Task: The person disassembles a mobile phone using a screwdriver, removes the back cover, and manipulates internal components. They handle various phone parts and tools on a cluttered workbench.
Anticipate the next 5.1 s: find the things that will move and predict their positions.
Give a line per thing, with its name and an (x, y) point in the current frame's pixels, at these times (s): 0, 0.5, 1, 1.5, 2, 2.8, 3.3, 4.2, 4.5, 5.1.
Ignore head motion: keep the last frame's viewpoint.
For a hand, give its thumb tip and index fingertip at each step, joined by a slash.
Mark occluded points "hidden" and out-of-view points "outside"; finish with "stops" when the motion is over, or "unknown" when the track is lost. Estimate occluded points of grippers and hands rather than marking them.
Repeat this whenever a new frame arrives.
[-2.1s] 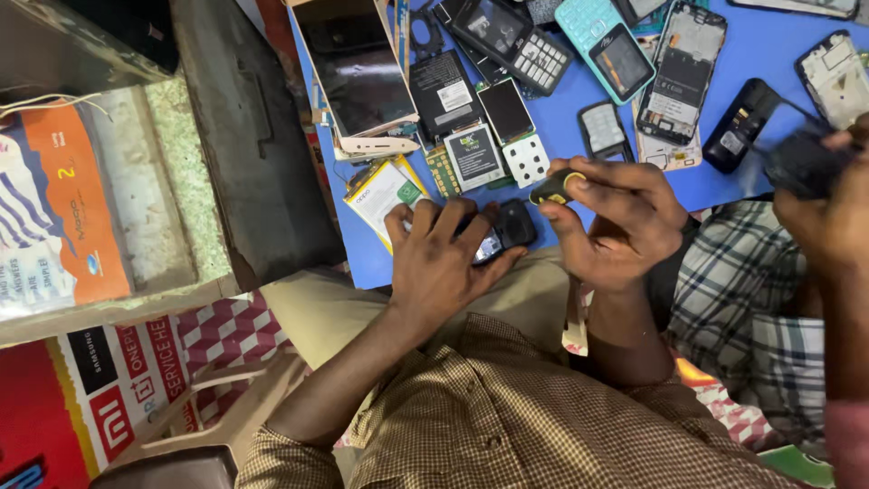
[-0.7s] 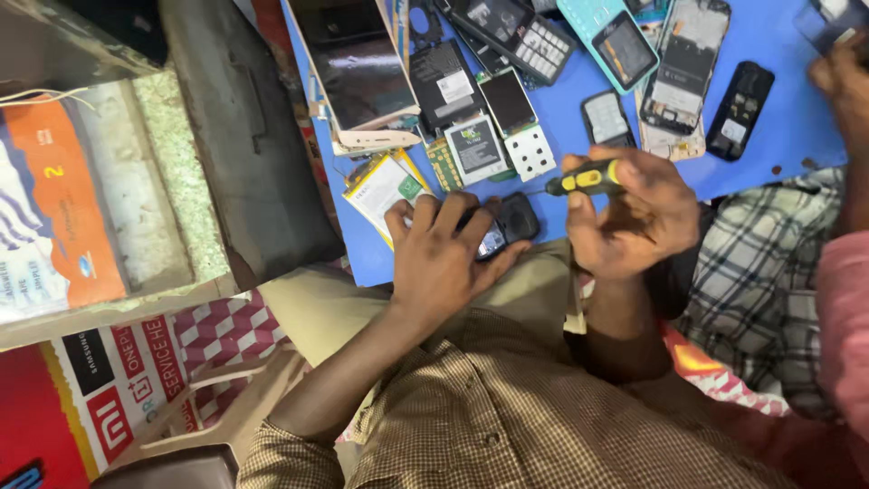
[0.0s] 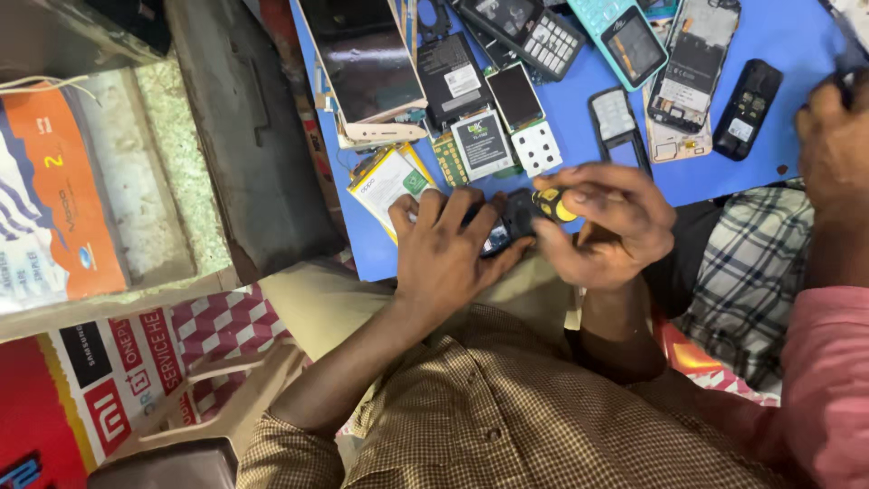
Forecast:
black and yellow screwdriver: (551, 204) (570, 185) (593, 170) (612, 163) (611, 157) (602, 155) (594, 166) (570, 205) (613, 211) hidden
right hand: (533, 217)/(571, 196) (563, 197)/(597, 165) (597, 181)/(643, 145) (602, 176)/(671, 138) (597, 167)/(661, 131) (585, 165)/(648, 123) (571, 176)/(625, 143) (622, 238)/(588, 204) (645, 217)/(593, 236) (587, 188)/(563, 208)

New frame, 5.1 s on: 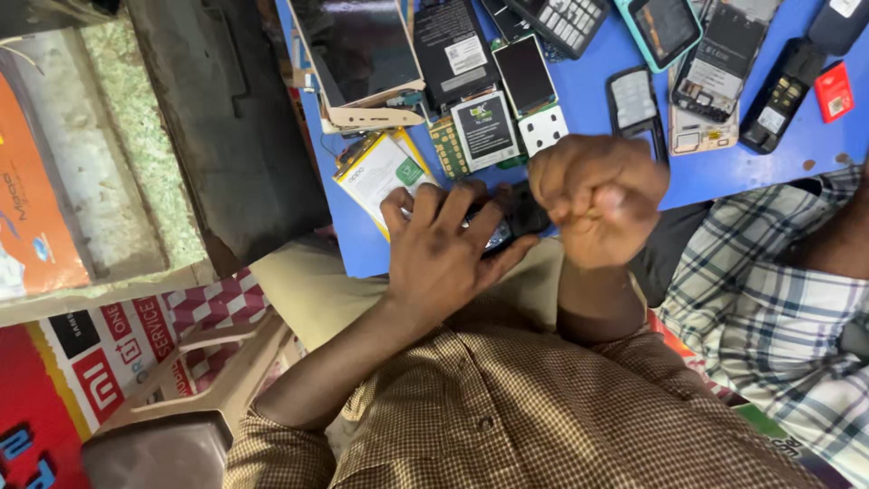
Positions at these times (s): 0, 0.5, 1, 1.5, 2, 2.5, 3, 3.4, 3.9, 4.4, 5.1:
black and yellow screwdriver: hidden hidden (587, 220) (594, 205) (591, 194) (587, 180) (582, 181) (590, 181) hidden hidden (574, 167)
right hand: (608, 191)/(576, 208) (563, 190)/(561, 222) (639, 237)/(578, 213) (700, 220)/(613, 236) (642, 171)/(633, 205) (589, 181)/(574, 153) (570, 213)/(613, 180) (623, 220)/(567, 182) (577, 199)/(562, 164) (558, 220)/(558, 156) (585, 185)/(570, 141)

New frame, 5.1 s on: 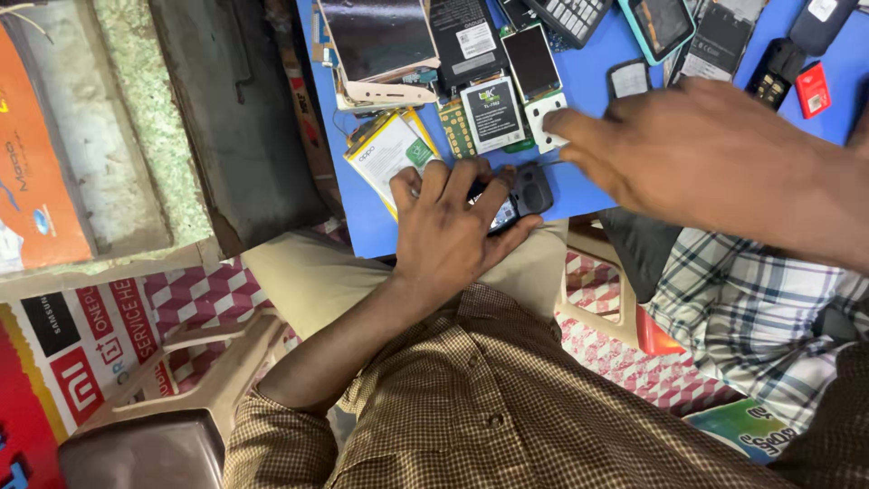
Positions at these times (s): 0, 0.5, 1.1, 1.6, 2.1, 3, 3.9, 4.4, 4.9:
black and yellow screwdriver: (584, 152) (583, 153) (587, 152) (599, 150) (616, 153) hidden hidden (575, 161) hidden
right hand: (595, 169)/(580, 128) (612, 173)/(598, 131) (623, 185)/(601, 138) (597, 170)/(589, 129) (605, 174)/(589, 144) (566, 175)/(607, 162) (604, 193)/(583, 170) (587, 169)/(626, 170) (606, 192)/(590, 176)

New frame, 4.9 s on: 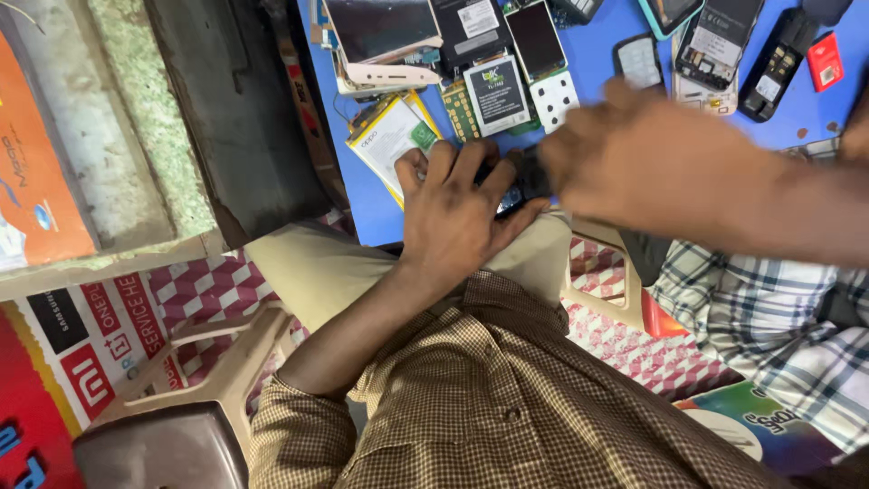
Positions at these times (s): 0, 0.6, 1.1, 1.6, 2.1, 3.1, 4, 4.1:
small black phone body with white label: (512, 189) (523, 190) (546, 170) (544, 175) (534, 175) (531, 171) (531, 179) (529, 181)
left hand: (540, 205)/(506, 171) (550, 202)/(518, 150) (566, 175)/(550, 148) (547, 161)/(537, 141) (569, 194)/(530, 145) (561, 195)/(524, 146) (565, 194)/(527, 145) (562, 196)/(523, 150)
right hand: (612, 177)/(596, 160) (534, 164)/(508, 149) (582, 104)/(562, 94) (578, 149)/(619, 129) (613, 176)/(569, 145) (624, 176)/(590, 156) (610, 160)/(559, 127) (610, 164)/(569, 135)

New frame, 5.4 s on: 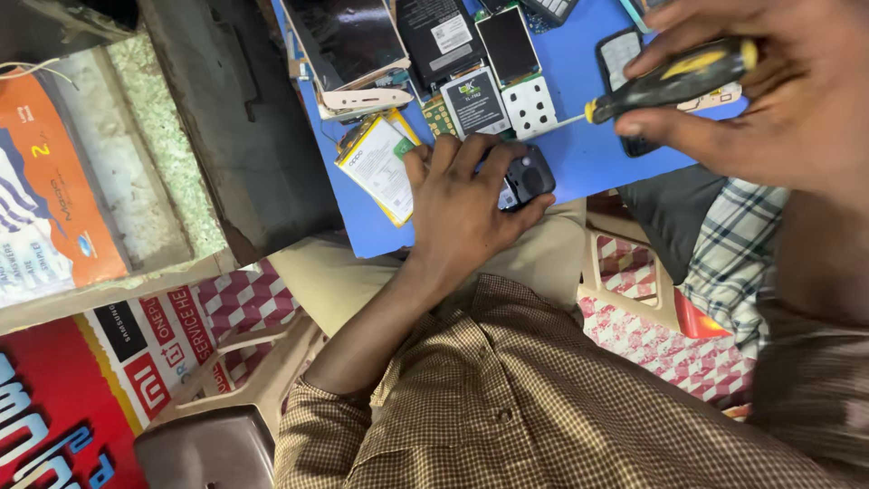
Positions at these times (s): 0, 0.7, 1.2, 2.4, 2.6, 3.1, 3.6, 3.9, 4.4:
black and yellow screwdriver: (649, 90) (684, 113) (614, 137) (598, 143) (603, 137) (590, 141) (545, 157) hidden hidden
small black phone body with white label: (513, 183) (513, 191) (483, 180) (488, 176) (493, 176) (490, 179) (486, 185) (471, 194) (490, 183)
left hand: (548, 200)/(516, 152) (518, 227)/(533, 175) (488, 214)/(514, 161) (487, 210)/(514, 156) (487, 210)/(517, 157) (487, 210)/(515, 157) (484, 212)/(501, 155) (480, 215)/(500, 175) (493, 215)/(513, 155)
right hand: (637, 126)/(677, 37) (666, 120)/(771, 48) (592, 154)/(671, 84) (564, 154)/(609, 131) (595, 154)/(608, 131) (600, 159)/(582, 138) (597, 180)/(549, 179) (546, 211)/(512, 216) (649, 160)/(603, 157)

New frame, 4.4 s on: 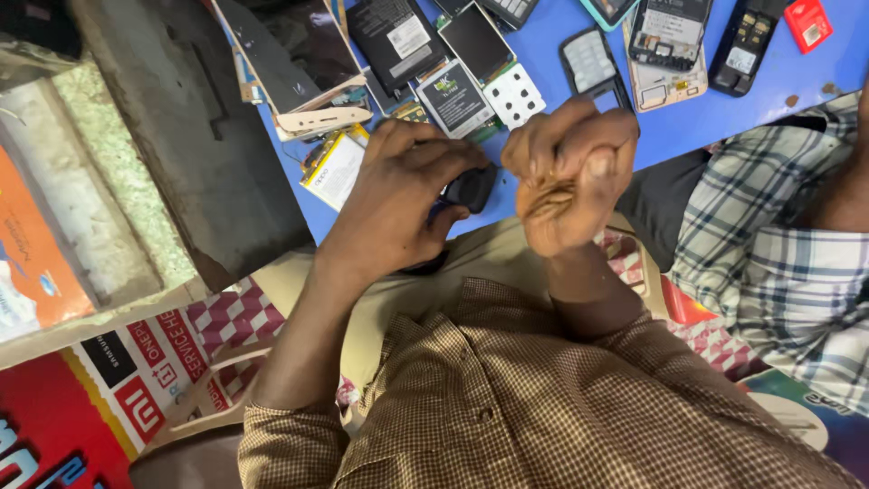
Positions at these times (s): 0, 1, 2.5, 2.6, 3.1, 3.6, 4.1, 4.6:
black and yellow screwdriver: hidden (582, 149) (522, 132) (533, 144) (552, 153) (537, 161) (550, 160) (591, 154)
right hand: (608, 160)/(565, 157) (659, 115)/(608, 133) (494, 159)/(498, 125) (519, 174)/(532, 123) (581, 196)/(538, 143) (560, 190)/(580, 159) (571, 190)/(554, 147) (582, 178)/(578, 149)

